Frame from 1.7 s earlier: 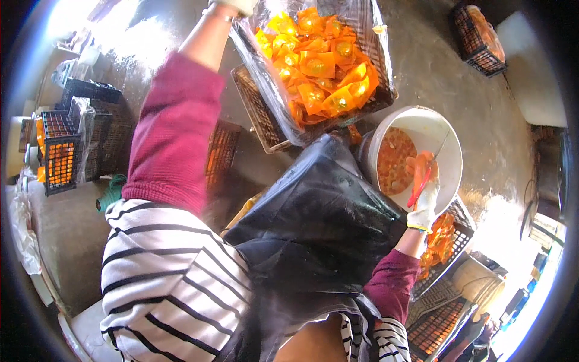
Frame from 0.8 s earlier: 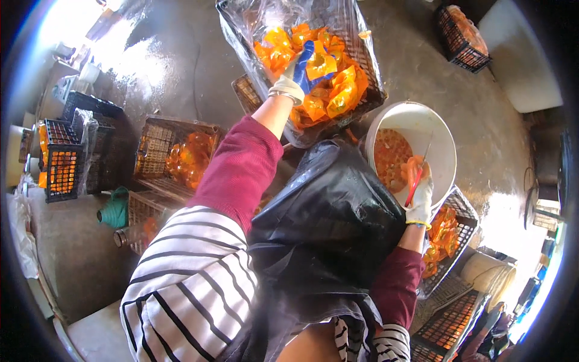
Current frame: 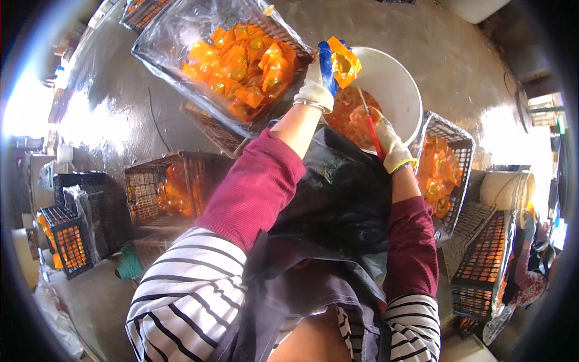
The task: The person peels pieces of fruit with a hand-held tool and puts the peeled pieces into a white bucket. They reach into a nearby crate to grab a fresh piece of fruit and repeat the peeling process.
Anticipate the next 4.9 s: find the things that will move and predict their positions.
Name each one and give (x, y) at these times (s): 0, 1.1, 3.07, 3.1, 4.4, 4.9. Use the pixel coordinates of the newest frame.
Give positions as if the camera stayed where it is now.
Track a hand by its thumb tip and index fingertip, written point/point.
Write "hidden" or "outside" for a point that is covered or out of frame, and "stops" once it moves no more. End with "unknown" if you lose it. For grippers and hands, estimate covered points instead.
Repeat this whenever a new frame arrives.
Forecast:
red-handled scissors: (369, 119) (385, 114) (379, 110) (381, 112) (406, 109) (369, 116)
orange plastic packet: (344, 62) (349, 56) (373, 75) (376, 76) hidden hidden
orange plastic packet: hidden hidden hidden hidden (270, 68) (335, 52)
left hand: (327, 43)/(344, 46) (343, 62)/(342, 62) (361, 77)/(358, 76) (368, 81)/(366, 77) (271, 65)/(271, 68) (325, 52)/(321, 50)
right hand: (359, 116)/(357, 115) (373, 109)/(375, 108) (372, 106)/(367, 106) (377, 106)/(371, 106) (419, 94)/(402, 90) (359, 112)/(360, 108)

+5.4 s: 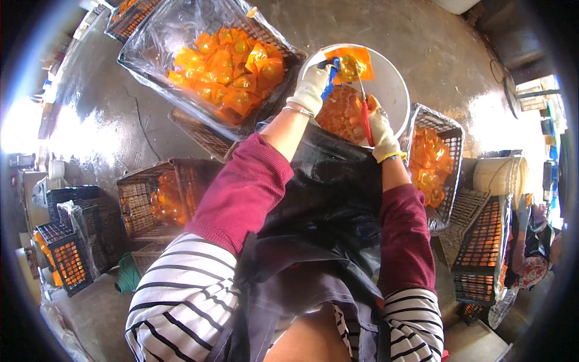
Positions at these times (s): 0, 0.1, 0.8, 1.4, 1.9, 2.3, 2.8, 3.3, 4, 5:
red-handled scissors: (365, 103) (365, 102) (362, 105) (363, 106) (367, 105) (387, 99) (412, 121) (402, 118) (364, 111) (360, 103)
orange plastic packet: (350, 65) (354, 69) (352, 77) (351, 71) (353, 68) (384, 58) hidden hidden hidden hidden
orange plastic packet: hidden hidden hidden hidden hidden hidden (256, 57) (269, 61) (345, 69) (343, 69)
left hand: (334, 62)/(331, 60) (336, 70)/(332, 63) (340, 71)/(339, 61) (343, 70)/(337, 69) (357, 74)/(353, 74) (351, 86)/(346, 81) (291, 66)/(268, 56) (272, 67)/(273, 67) (340, 63)/(342, 58) (333, 68)/(331, 64)
right hand: (355, 102)/(354, 98) (357, 101)/(356, 97) (360, 103)/(358, 101) (352, 103)/(349, 103) (360, 102)/(356, 101) (378, 95)/(371, 89) (438, 112)/(418, 94) (417, 98)/(399, 90) (353, 109)/(352, 104) (355, 107)/(355, 102)

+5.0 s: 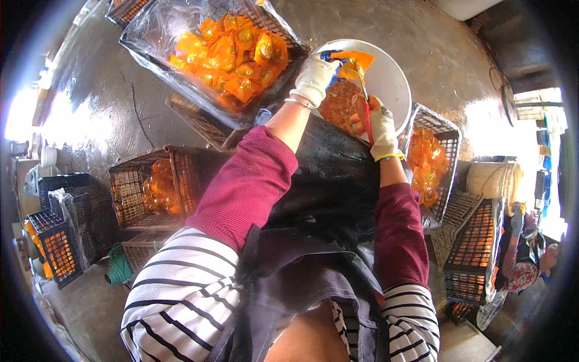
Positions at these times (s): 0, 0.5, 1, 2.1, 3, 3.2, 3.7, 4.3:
red-handled scissors: (365, 100) (366, 104) (368, 101) (354, 105) (365, 102) (369, 101) (364, 101) (369, 105)
orange plastic packet: hidden hidden hidden (308, 41) (355, 71) (363, 70) (353, 68) (359, 68)
left hand: (343, 63)/(341, 59) (349, 60)/(348, 59) (349, 66)/(345, 60) (287, 51)/(294, 42) (341, 63)/(343, 59) (339, 55)/(338, 55) (340, 62)/(340, 66) (353, 65)/(360, 66)
right hand: (360, 103)/(360, 99) (358, 99)/(354, 101) (364, 102)/(364, 101) (345, 100)/(344, 92) (359, 97)/(356, 96) (357, 94)/(352, 96) (355, 101)/(355, 99) (365, 103)/(367, 97)

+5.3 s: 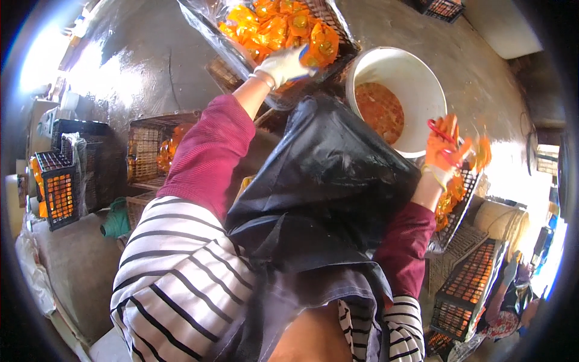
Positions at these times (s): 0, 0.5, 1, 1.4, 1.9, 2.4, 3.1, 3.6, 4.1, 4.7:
red-handled scissors: (447, 138) (439, 131) (410, 118) (403, 115) (401, 112) (405, 111) (406, 112) (448, 144) (399, 121) (401, 113)
orange plastic packet: hidden (289, 43) (378, 54) (398, 69) (399, 73) (407, 76) (402, 77) hidden hidden hidden
orange plastic packet: hidden hidden hidden hidden hidden hidden hidden hidden (328, 40) (401, 77)
left hand: (312, 72)/(305, 47) (288, 32)/(297, 36) (380, 48)/(380, 55) (394, 50)/(399, 58) (389, 78)/(384, 77) (404, 67)/(405, 70) (401, 86)/(396, 71) (302, 67)/(300, 49) (321, 27)/(327, 32) (394, 76)/(393, 65)
right hand: (469, 136)/(453, 115) (456, 123)/(441, 110) (409, 111)/(397, 107) (397, 109)/(392, 106) (396, 113)/(394, 109) (398, 107)/(392, 104) (413, 110)/(409, 108) (469, 140)/(454, 117) (396, 108)/(390, 101) (392, 107)/(391, 105)

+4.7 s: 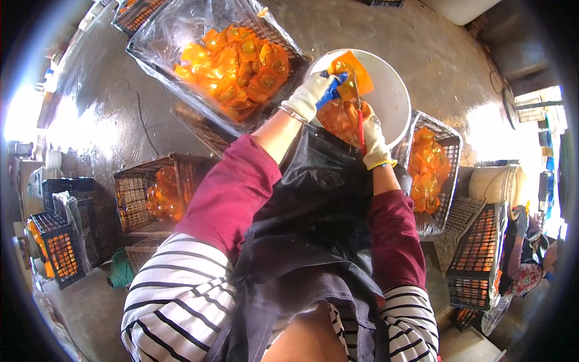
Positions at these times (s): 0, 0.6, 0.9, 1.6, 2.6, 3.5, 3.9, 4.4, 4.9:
red-handled scissors: (359, 110) (356, 107) (363, 111) (389, 117) (376, 121) (363, 113) (364, 113) (362, 110) (366, 105)
orange plastic packet: (351, 75) (347, 74) (345, 77) (405, 70) hidden hidden hidden hidden hidden
orange plastic packet: hidden hidden hidden hidden (274, 65) (351, 81) (354, 86) (352, 84) (359, 76)
left hand: (343, 76)/(341, 66) (345, 71)/(343, 71) (341, 72)/(339, 67) (268, 59)/(260, 60) (268, 57)/(272, 56) (338, 80)/(338, 75) (339, 80)/(337, 85) (340, 76)/(337, 79) (350, 62)/(354, 63)
right hand: (349, 107)/(348, 106) (347, 105)/(347, 108) (354, 108)/(353, 109) (392, 99)/(385, 93) (385, 104)/(373, 100) (357, 109)/(357, 103) (349, 107)/(347, 108) (354, 111)/(352, 107) (362, 104)/(353, 103)

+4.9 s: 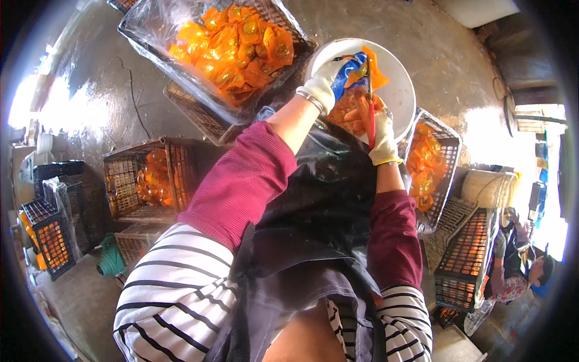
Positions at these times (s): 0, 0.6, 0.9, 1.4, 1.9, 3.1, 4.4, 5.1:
red-handled scissors: (371, 100) (368, 103) (377, 99) (423, 127) (400, 112) (370, 100) (366, 104) (392, 105)
orange plastic packet: (279, 45) (279, 45) (279, 45) (277, 37) (276, 48) (360, 57) (361, 66) (397, 60)
left hand: (361, 54)/(363, 55) (358, 61)/(359, 60) (355, 81)/(345, 76) (299, 46)/(279, 35) (271, 45)/(266, 51) (342, 63)/(343, 56) (353, 60)/(350, 57) (363, 75)/(359, 70)
right hand: (368, 99)/(357, 96) (368, 99)/(362, 96) (380, 97)/(380, 92) (444, 122)/(426, 100) (415, 94)/(399, 84) (359, 95)/(356, 90) (359, 96)/(351, 97) (388, 100)/(387, 93)

